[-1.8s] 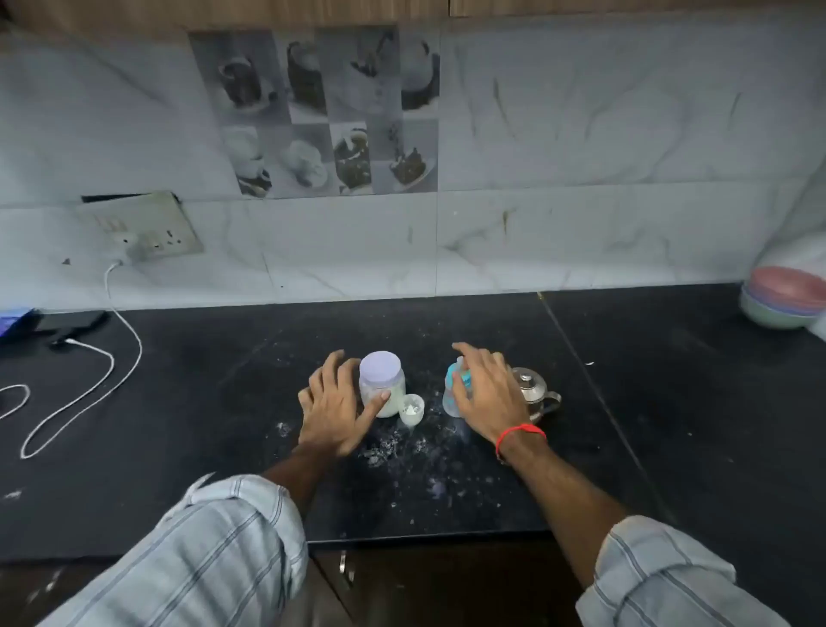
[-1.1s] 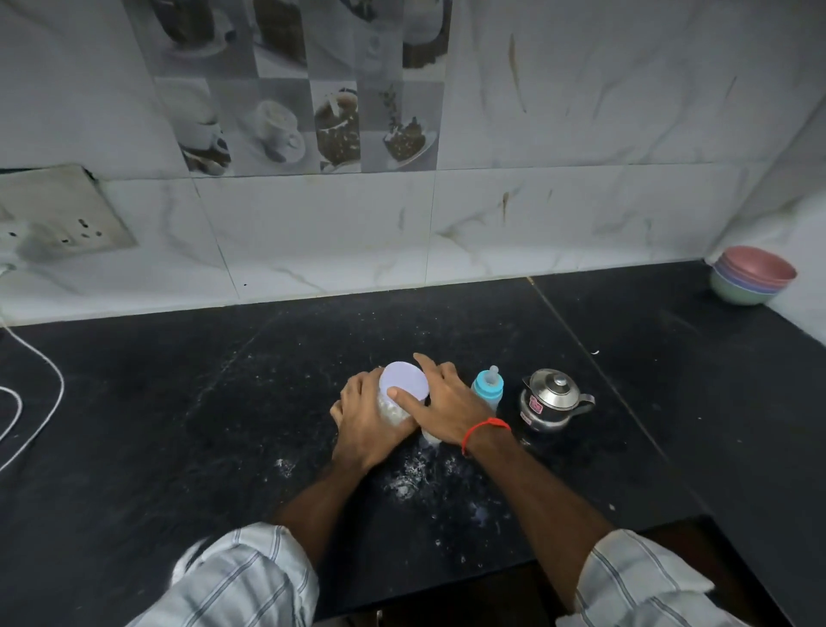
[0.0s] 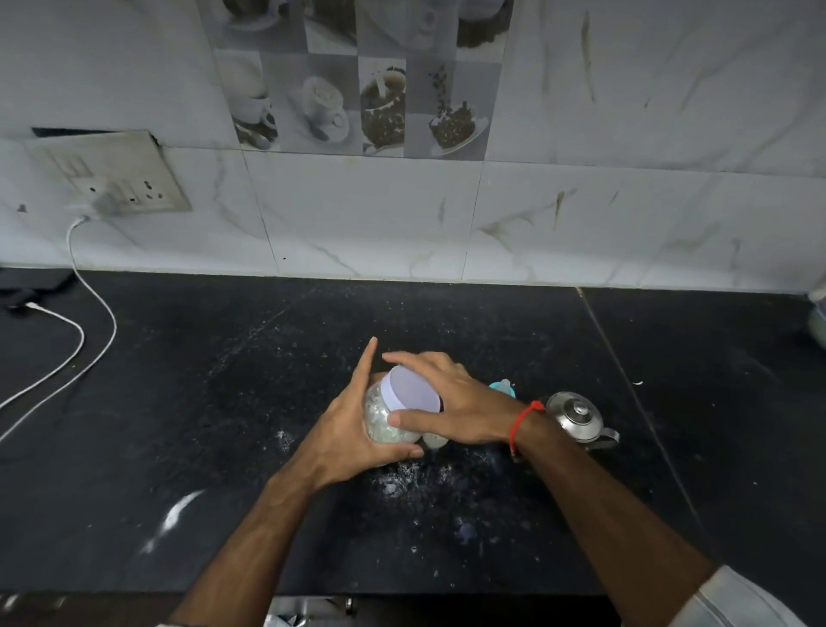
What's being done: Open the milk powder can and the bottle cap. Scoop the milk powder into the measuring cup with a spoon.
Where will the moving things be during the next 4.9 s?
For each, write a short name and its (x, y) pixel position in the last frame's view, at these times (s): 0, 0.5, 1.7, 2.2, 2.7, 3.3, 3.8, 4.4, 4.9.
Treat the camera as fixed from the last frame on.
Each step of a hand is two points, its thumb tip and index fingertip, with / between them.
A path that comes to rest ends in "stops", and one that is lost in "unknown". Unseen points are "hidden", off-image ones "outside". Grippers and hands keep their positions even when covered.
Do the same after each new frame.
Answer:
clear milk powder jar: (386, 416) (337, 417) (356, 428) stops
round lavender jar lid: (412, 390) (415, 484) (415, 498) stops
small translucent measuring cup: (435, 440) (435, 440) (435, 440) (435, 440) (435, 440) (435, 440) (435, 440) (429, 427) (354, 442)
clear baby bottle: (490, 420) (490, 420) hidden (495, 443) (491, 439) (483, 442) (474, 460) stops
blue bottle cap with nipple: (503, 389) (503, 389) hidden (519, 416) (516, 421) (502, 379) (452, 407) hidden hidden
left hand: (424, 454)/(374, 337) (367, 438)/(326, 386) (520, 449)/(475, 385) (521, 464)/(507, 422) (515, 458)/(499, 414) (501, 463)/(482, 420) (504, 501)/(466, 418) (391, 477)/(400, 439) (379, 463)/(356, 418)
right hand: (396, 423)/(380, 359) (400, 512)/(429, 480) (485, 387)/(517, 395) (519, 437)/(498, 391) (505, 421)/(496, 403) (508, 394)/(502, 370) (462, 419)/(441, 396) (429, 445)/(423, 417) (336, 457)/(352, 431)

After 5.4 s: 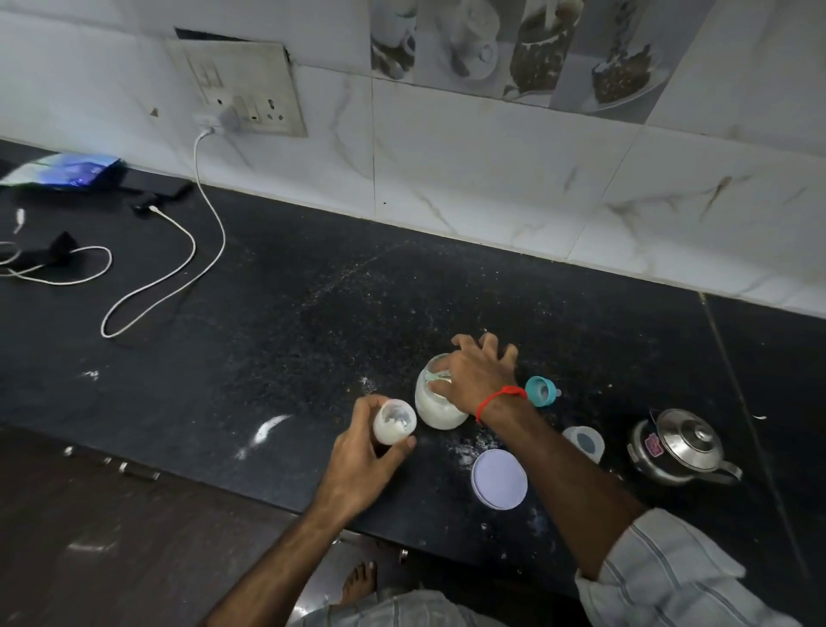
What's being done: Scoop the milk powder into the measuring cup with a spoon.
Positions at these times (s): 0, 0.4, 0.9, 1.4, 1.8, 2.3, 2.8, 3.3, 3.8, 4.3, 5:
small translucent measuring cup: (395, 421) (410, 420) (411, 416) (412, 417) (413, 422) (427, 426) (424, 423) (411, 396) (415, 383) (414, 385) (401, 392)
pale green measuring spoon: (439, 379) (442, 380) (447, 381) (452, 382) (444, 389) (443, 389) (449, 375) (456, 361) (425, 382) (429, 384) (459, 368)
left hand: (411, 440)/(392, 408) (428, 439)/(411, 406) (431, 435)/(415, 401) (432, 436)/(417, 400) (432, 441)/(418, 404) (448, 444)/(428, 411) (446, 447)/(428, 408) (430, 414)/(410, 383) (435, 404)/(412, 367) (434, 406)/(414, 366) (420, 410)/(400, 374)
right hand: (427, 384)/(430, 367) (440, 397)/(427, 384) (437, 392)/(438, 379) (456, 377)/(452, 377) (451, 375)/(459, 380) (448, 394)/(458, 401) (472, 356)/(468, 367) (488, 349)/(480, 356) (457, 381)/(442, 375) (473, 389)/(454, 380) (493, 372)/(476, 384)

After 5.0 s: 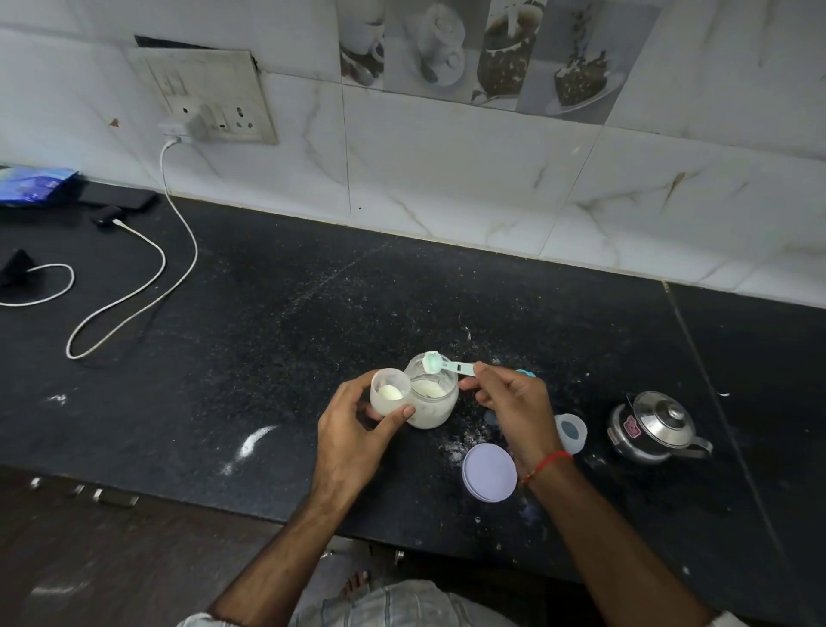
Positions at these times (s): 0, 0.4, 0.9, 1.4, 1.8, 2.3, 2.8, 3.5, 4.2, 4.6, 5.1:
round lavender jar lid: (489, 473) (489, 473) (489, 473) (489, 473) (489, 473) (489, 473) (486, 469) (421, 460) stops
small translucent measuring cup: (391, 392) (389, 397) (392, 397) (406, 391) (465, 408) (476, 427) (447, 434) (411, 437) (455, 440) (489, 443) (490, 422)
pale green measuring spoon: (445, 366) (435, 381) (425, 367) stops
left hand: (410, 409)/(388, 375) (409, 415)/(385, 379) (411, 415)/(390, 378) (425, 411)/(406, 374) (481, 433)/(461, 390) (495, 451)/(474, 409) (467, 455)/(440, 414) (430, 456)/(410, 417) (471, 462)/(455, 421) (504, 466)/(496, 424) (505, 448)/(486, 406)
right hand: (479, 367)/(463, 380) (432, 363)/(440, 372) (424, 355)/(431, 351) (507, 356)/(516, 356) (553, 424)/(568, 390) (529, 440)/(522, 419) (470, 492)/(477, 430) (408, 477)/(409, 426) (532, 408)/(535, 379) (568, 390)/(555, 359) (556, 365)/(554, 333)

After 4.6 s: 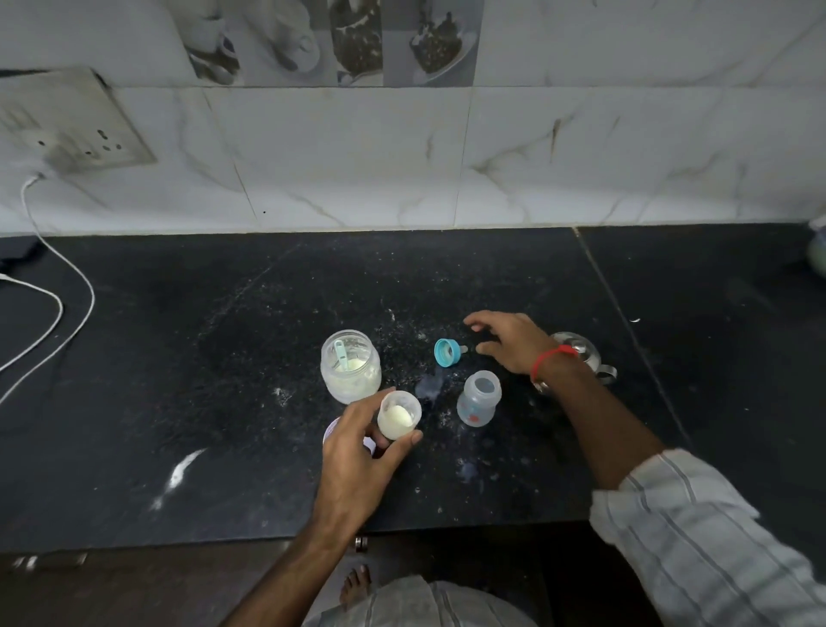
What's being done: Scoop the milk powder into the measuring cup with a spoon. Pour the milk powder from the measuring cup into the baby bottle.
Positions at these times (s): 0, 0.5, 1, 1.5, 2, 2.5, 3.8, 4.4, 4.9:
small translucent measuring cup: (399, 415) (398, 395) (427, 376) (448, 358) (468, 351) (480, 341) (474, 340) (463, 332) (452, 336)
clear baby bottle: (479, 398) (479, 398) (481, 396) (478, 400) (486, 397) (488, 387) (479, 385) stops
left hand: (418, 434)/(401, 396) (417, 417)/(391, 381) (443, 397)/(426, 355) (442, 380)/(456, 332) (460, 377)/(491, 338) (463, 370)/(502, 339) (466, 366)/(496, 350) (450, 353)/(482, 317) (437, 354)/(473, 324)
right hand: (482, 348)/(468, 322) (467, 327)/(463, 297) (469, 411)/(475, 372) (456, 411)/(474, 352) (461, 403)/(482, 341) (466, 387)/(484, 332) (452, 390)/(481, 326) (458, 389)/(493, 324) (449, 397)/(479, 332)

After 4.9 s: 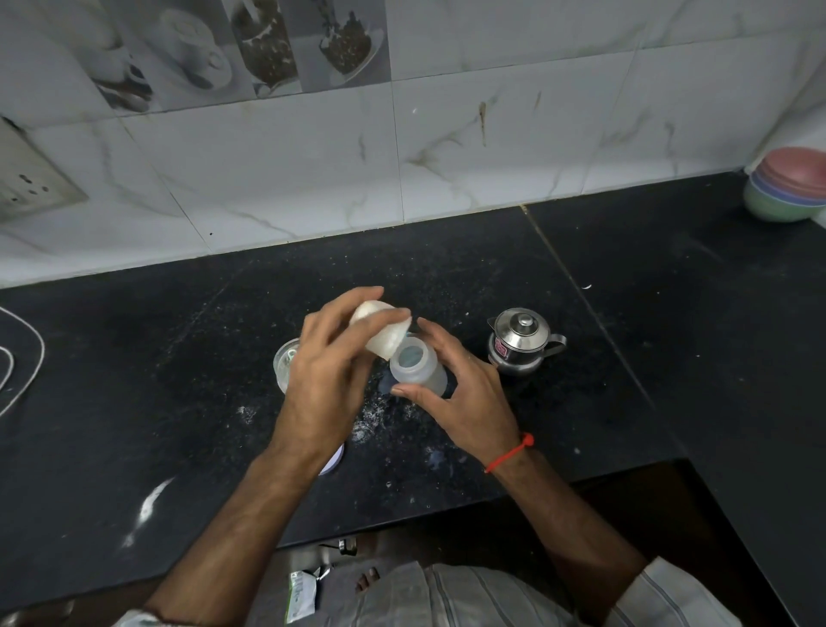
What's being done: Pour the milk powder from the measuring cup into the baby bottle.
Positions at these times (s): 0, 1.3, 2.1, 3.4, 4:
small translucent measuring cup: (381, 328) (411, 338) (394, 319) (391, 335) (373, 344)
clear baby bottle: (417, 367) (414, 388) (417, 375) (418, 373) (433, 380)
left hand: (371, 348)/(398, 313) (394, 369)/(435, 331) (385, 337)/(411, 305) (378, 354)/(409, 316) (379, 367)/(377, 318)
right hand: (391, 388)/(416, 321) (394, 391)/(416, 337) (396, 387)/(422, 324) (395, 386)/(420, 322) (412, 396)/(429, 348)

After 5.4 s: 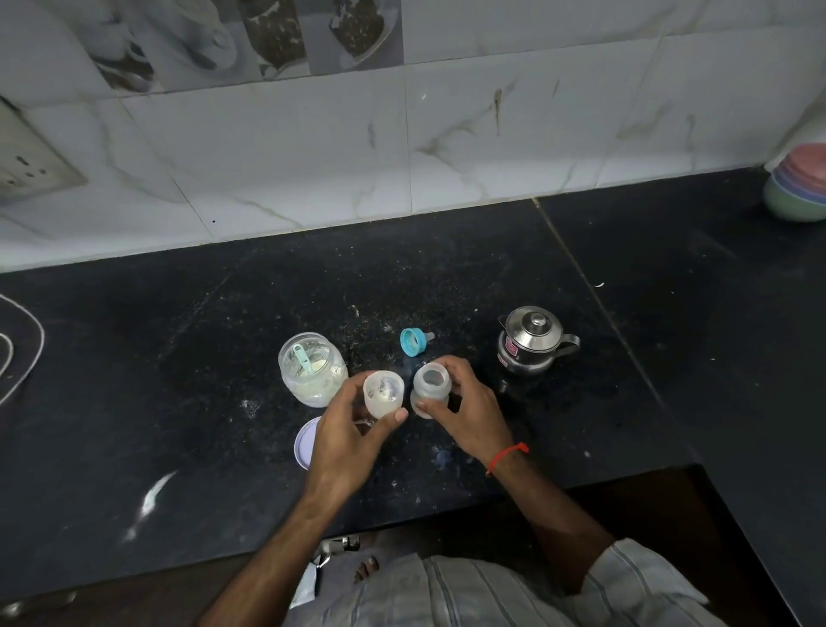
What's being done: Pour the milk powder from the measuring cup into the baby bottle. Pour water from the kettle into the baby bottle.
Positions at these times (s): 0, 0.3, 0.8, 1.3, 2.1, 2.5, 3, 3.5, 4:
small translucent measuring cup: (383, 393) (376, 412) (389, 413) stops
clear baby bottle: (431, 389) (429, 389) (429, 389) (429, 389) (493, 373) (500, 384) (502, 383) (498, 385) (495, 388)
small steel kettle: (532, 340) (532, 340) (532, 340) (537, 338) (568, 337) (567, 339) (562, 331) (563, 325) (563, 323)
left hand: (403, 413)/(383, 379) (395, 430)/(376, 400) (413, 434)/(381, 389) (451, 402)/(410, 348) (516, 395)/(492, 345) (521, 408)/(494, 352) (523, 406)/(497, 351) (519, 408)/(492, 354) (515, 410)/(491, 358)
right hand: (419, 405)/(431, 366) (451, 369)/(463, 338) (556, 337)/(565, 332) (563, 337)/(569, 342) (579, 321)/(590, 307) (559, 332)/(580, 311) (549, 328)/(563, 306) stops

